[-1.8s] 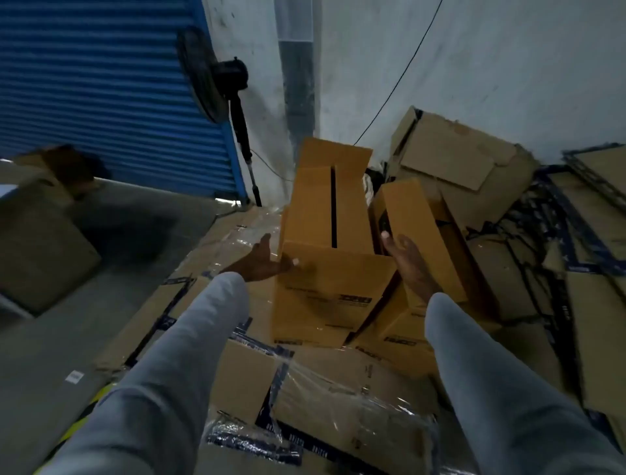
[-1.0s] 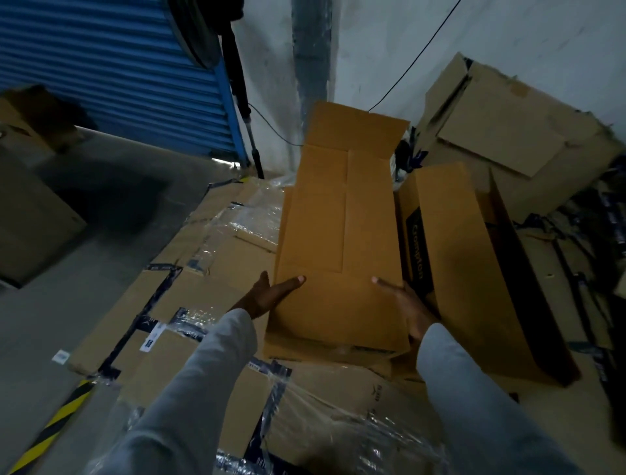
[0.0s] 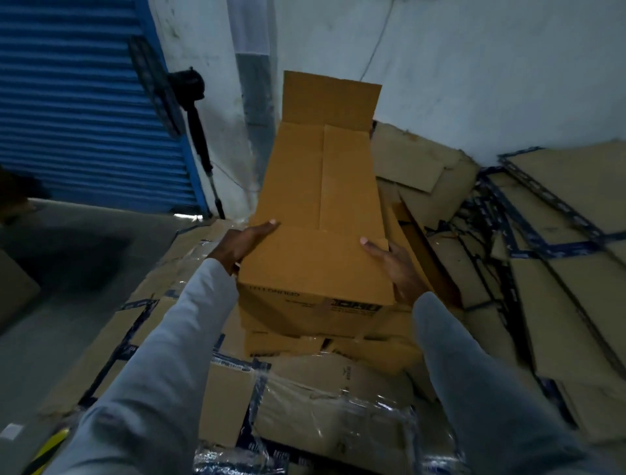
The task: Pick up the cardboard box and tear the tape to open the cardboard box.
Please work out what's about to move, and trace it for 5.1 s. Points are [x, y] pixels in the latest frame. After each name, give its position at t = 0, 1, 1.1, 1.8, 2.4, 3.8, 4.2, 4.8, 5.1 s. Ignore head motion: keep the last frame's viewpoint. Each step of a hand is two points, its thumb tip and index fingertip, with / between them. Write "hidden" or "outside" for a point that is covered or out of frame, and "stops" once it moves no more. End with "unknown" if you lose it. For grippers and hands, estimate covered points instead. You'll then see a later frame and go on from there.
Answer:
orange cardboard box: [319, 211] outside outside outside outside outside outside outside outside
left hand: [280, 221]/[266, 237] outside outside outside outside outside outside outside outside
right hand: [362, 242]/[364, 242] outside outside unknown

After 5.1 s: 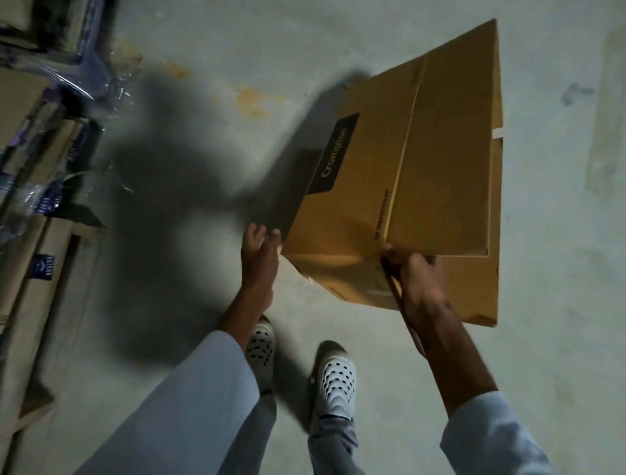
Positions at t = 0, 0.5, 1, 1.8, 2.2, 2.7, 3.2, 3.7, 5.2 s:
orange cardboard box: [401, 186] [361, 212] [362, 208] [353, 213] [358, 206] [362, 198] [365, 201] [368, 191] [373, 177]
strip of clear tape: hidden hidden [338, 170] [357, 210] [364, 200] [367, 192] [369, 188] [395, 168] [413, 131]
left hand: [277, 231]/[256, 224] [220, 240]/[240, 253] [264, 261]/[233, 245] [301, 282]/[293, 260] [300, 282]/[307, 278] [306, 284]/[304, 265] [306, 288]/[303, 272] [331, 282]/[316, 261] [358, 234]/[357, 188]
right hand: [383, 248]/[394, 232] [404, 297]/[403, 307] [406, 278]/[407, 287] [349, 276]/[369, 256] [318, 290]/[319, 270] [315, 275]/[311, 274] [350, 235]/[346, 242] [409, 171]/[401, 184] [389, 171]/[416, 155]

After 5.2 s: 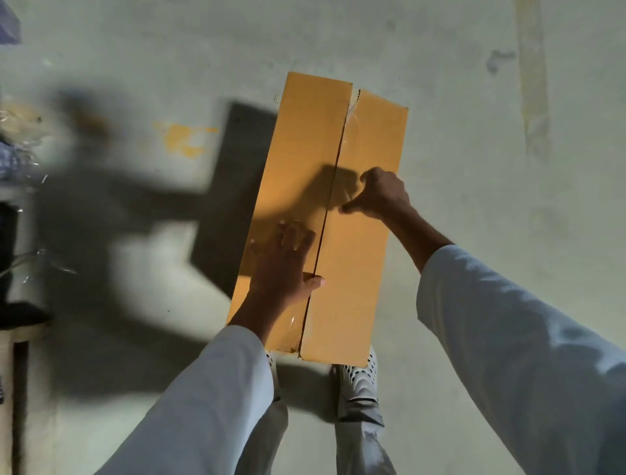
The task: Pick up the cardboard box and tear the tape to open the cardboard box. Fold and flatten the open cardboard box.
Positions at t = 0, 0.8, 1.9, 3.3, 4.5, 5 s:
orange cardboard box: [325, 217] [321, 223] [343, 217] [328, 218] [341, 221] [341, 221]
strip of clear tape: [354, 162] [372, 85] hidden hidden [301, 206] [306, 179]
left hand: [325, 280]/[312, 231] [319, 250]/[286, 204] [355, 267]/[304, 209] [232, 277]/[194, 223] [300, 205]/[327, 208] [321, 197]/[309, 182]
right hand: [339, 209]/[363, 183] [381, 87]/[395, 49] [347, 228]/[367, 209] [545, 249]/[544, 246] [323, 242]/[300, 230] [332, 184]/[317, 186]

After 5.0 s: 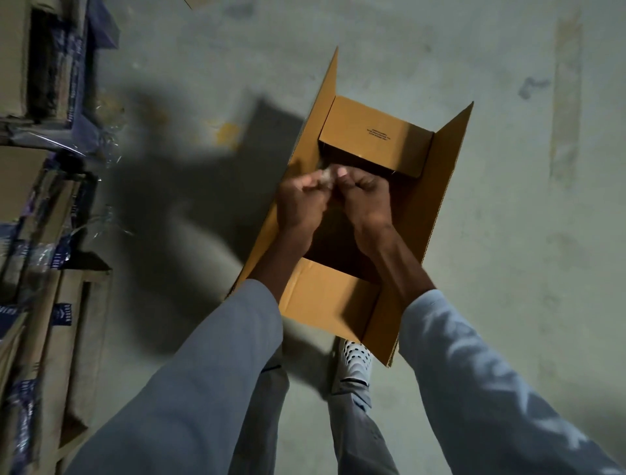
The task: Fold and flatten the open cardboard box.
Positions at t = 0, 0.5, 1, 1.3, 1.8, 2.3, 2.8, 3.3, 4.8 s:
orange cardboard box: [352, 215] [352, 215] [350, 210] [356, 209] [350, 220] [347, 219] [320, 227] [328, 209] [317, 229]
strip of clear tape: [327, 177] [248, 164] [227, 200] stops
left hand: [330, 187]/[324, 175] [219, 152]/[222, 159] [304, 199]/[283, 188] [292, 202]/[288, 196] [277, 235]/[279, 241] [271, 224]/[263, 235] [288, 370]/[295, 300] [305, 313]/[303, 312] [260, 213]/[227, 159]
right hand: [340, 177]/[328, 177] [334, 186]/[334, 177] [409, 206]/[419, 185] [306, 295]/[318, 264] [350, 297]/[351, 279] [409, 266]/[416, 260] [385, 236]/[382, 236] [388, 263]/[370, 260] [406, 269]/[407, 263]

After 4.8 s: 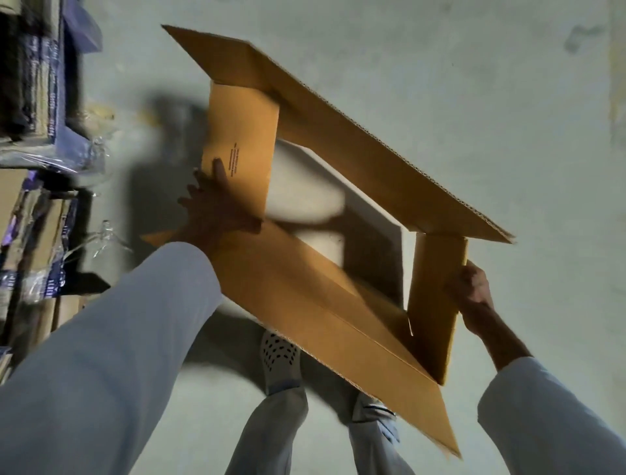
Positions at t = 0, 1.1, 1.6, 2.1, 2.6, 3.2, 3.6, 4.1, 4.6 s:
orange cardboard box: [328, 235] [306, 238] [294, 248] [282, 247] [273, 239] [261, 156] [233, 148] outside outside
left hand: [258, 222]/[213, 161] [286, 271]/[295, 262] [282, 249]/[304, 250] [267, 243]/[259, 238] [198, 230]/[200, 220] unknown
right hand: [442, 277]/[442, 269] [399, 269]/[389, 247] [310, 263]/[328, 267] [288, 314]/[305, 312] [356, 211]/[367, 229] outside unknown

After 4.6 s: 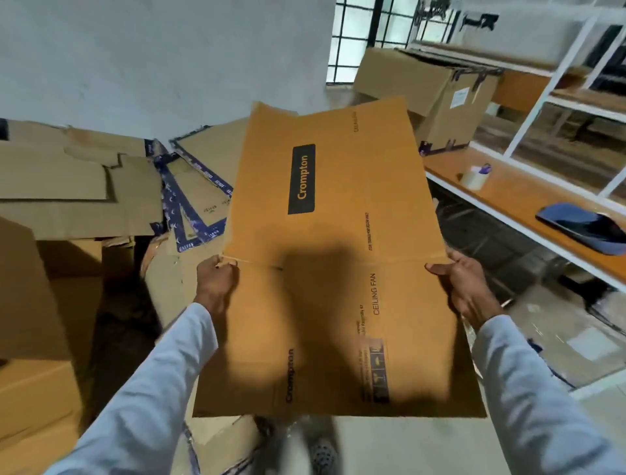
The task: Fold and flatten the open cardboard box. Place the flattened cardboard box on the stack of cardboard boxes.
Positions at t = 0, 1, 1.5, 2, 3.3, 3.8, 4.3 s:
orange cardboard box: [333, 264] [291, 208] [290, 189] [295, 186] stops
orange cardboard box: [39, 323] [39, 323] [39, 323] [39, 323] [30, 315] [74, 323] [93, 344]
left hand: [234, 263]/[237, 266] [286, 204]/[254, 196] [288, 212]/[265, 198] [183, 337]/[152, 317] outside outside outside
right hand: [425, 273]/[423, 253] [341, 186]/[346, 177] [317, 189]/[321, 180] [208, 287]/[219, 271] outside/[18, 323] outside/[28, 348] outside

